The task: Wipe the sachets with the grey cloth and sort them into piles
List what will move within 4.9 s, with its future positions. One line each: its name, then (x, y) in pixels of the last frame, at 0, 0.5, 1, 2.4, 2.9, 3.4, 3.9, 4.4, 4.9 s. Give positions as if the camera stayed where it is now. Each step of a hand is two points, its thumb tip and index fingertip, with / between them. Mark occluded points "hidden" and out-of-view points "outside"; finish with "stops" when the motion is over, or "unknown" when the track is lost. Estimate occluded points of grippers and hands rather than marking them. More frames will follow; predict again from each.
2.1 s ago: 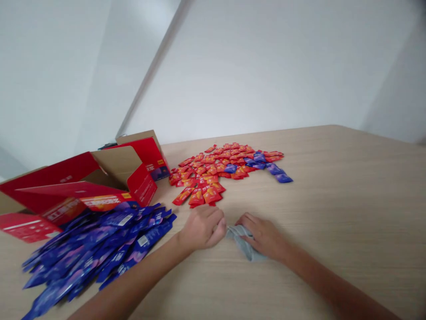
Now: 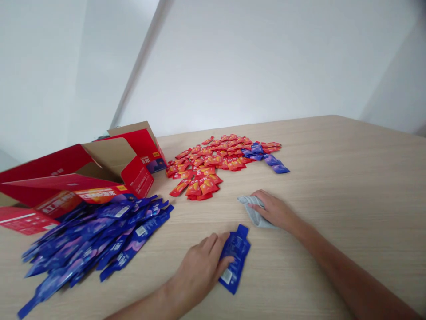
grey cloth: (256, 211) (258, 209) (249, 214) (230, 242) (242, 217) (237, 224) (227, 246) (208, 273) (235, 225)
blue sachet: (234, 259) (234, 256) (234, 258) (228, 262) (232, 256) (231, 257) (227, 267) (238, 241) (233, 256)
left hand: (231, 260)/(231, 238) outside/(239, 293) (235, 319)/(236, 295) outside/(240, 294) outside/(241, 292) outside/(242, 294) outside/(240, 296) outside/(241, 305) outside/(244, 298)
right hand: (252, 204)/(251, 201) (254, 203)/(253, 198) (247, 210)/(244, 200) (234, 238)/(226, 228) (244, 216)/(239, 206) (240, 221)/(236, 214) (231, 245)/(222, 236) (221, 266)/(209, 259) (238, 225)/(231, 213)

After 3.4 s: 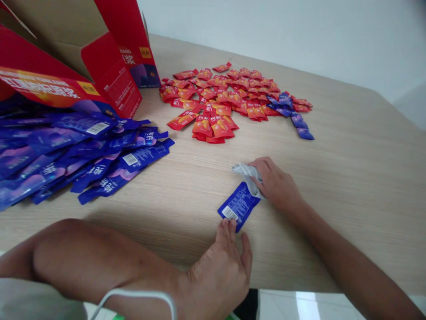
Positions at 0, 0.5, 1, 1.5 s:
grey cloth: (250, 177) (234, 195) (216, 217) (254, 179)
blue sachet: (239, 205) (233, 212) (247, 193) (240, 204)
right hand: (254, 175)/(250, 167) (239, 194)/(231, 185) (231, 212)/(219, 204) (257, 180)/(253, 166)

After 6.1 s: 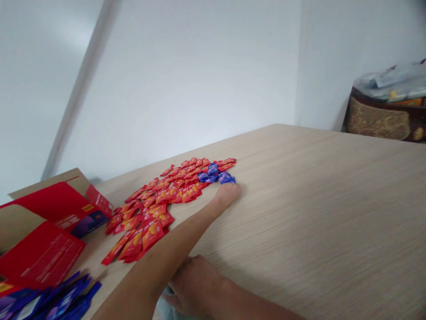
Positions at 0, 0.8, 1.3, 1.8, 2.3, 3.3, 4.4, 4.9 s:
grey cloth: (165, 305) (194, 259) (209, 247) (192, 264) (186, 302) outside (170, 318) (190, 271)
blue sachet: hidden outside outside outside outside (192, 316) outside outside
right hand: (161, 302)/(161, 278) (192, 251)/(193, 243) (205, 239)/(206, 232) (186, 261)/(186, 245) (187, 295)/(183, 285) outside (173, 318)/(165, 301) (190, 266)/(188, 252)

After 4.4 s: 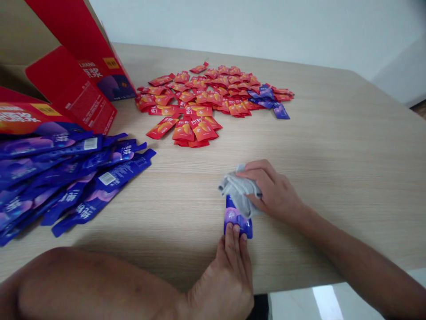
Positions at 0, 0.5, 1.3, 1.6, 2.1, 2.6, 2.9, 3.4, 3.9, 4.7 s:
grey cloth: (240, 190) (247, 169) (257, 164) (255, 165) (254, 165) (253, 165) (251, 166) stops
blue sachet: (238, 215) (238, 209) (237, 219) (232, 222) (233, 219) (170, 234) (60, 210) (26, 156) (40, 151) (34, 147)
left hand: (249, 271)/(245, 242) (258, 284)/(243, 241) (241, 222)/(244, 191) (233, 221)/(245, 200) (218, 209)/(219, 205) (143, 252)/(121, 256) (23, 220)/(4, 245) outside/(1, 165) outside (44, 138)/(64, 139)
right hand: (243, 191)/(234, 180) (249, 166)/(246, 156) (256, 155)/(258, 153) (254, 158)/(256, 154) (251, 160)/(254, 155) (251, 160)/(252, 154) (251, 162)/(250, 156) (250, 164)/(249, 157) stops

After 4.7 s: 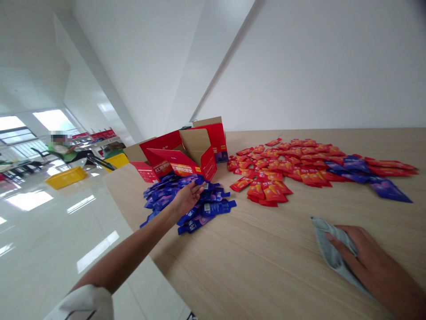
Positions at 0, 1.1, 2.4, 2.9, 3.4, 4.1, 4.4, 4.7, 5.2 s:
grey cloth: (333, 247) (333, 247) (324, 244) (323, 243) (323, 244) (340, 249) (348, 238) (354, 236) (359, 240)
blue sachet: (389, 189) (389, 189) (389, 189) (390, 182) (395, 183) (336, 209) (301, 269) (292, 272) (293, 281)
left hand: (196, 179)/(200, 180) outside (372, 213)/(345, 215) (403, 193)/(394, 181) (405, 198)/(398, 188) (351, 195)/(326, 201) (323, 251)/(297, 254) (301, 257)/(289, 260) outside
right hand: (333, 242)/(332, 234) (330, 239)/(330, 232) (323, 234)/(321, 223) (323, 232)/(324, 215) (321, 231)/(321, 216) (333, 233)/(330, 222) (349, 229)/(345, 222) (355, 228)/(354, 223) (356, 230)/(357, 225)

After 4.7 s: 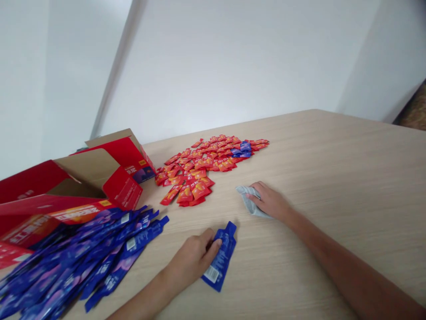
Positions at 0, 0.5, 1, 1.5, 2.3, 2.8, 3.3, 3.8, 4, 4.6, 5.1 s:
grey cloth: (251, 200) (254, 201) (250, 199) (216, 267) (216, 266) (209, 270) (221, 242) (232, 221) (210, 273) (225, 233) (235, 217)
blue sachet: (220, 257) (225, 262) (226, 265) (222, 281) (220, 277) (232, 237) (220, 267) (223, 260) (229, 237) (222, 262) (223, 257)
left hand: (222, 240)/(217, 249) outside/(227, 302) outside/(222, 319) outside/(222, 304) outside/(221, 312) outside/(220, 313) outside/(220, 314) outside/(220, 319) outside/(218, 315) outside outside
right hand: (249, 194)/(249, 191) (250, 196)/(251, 191) (247, 196)/(246, 187) (222, 260)/(213, 250) (221, 263)/(212, 255) (223, 257)/(211, 251) (227, 240)/(216, 230) (236, 220)/(228, 210) (221, 261)/(208, 255) (229, 231)/(220, 220) (237, 216)/(232, 208)

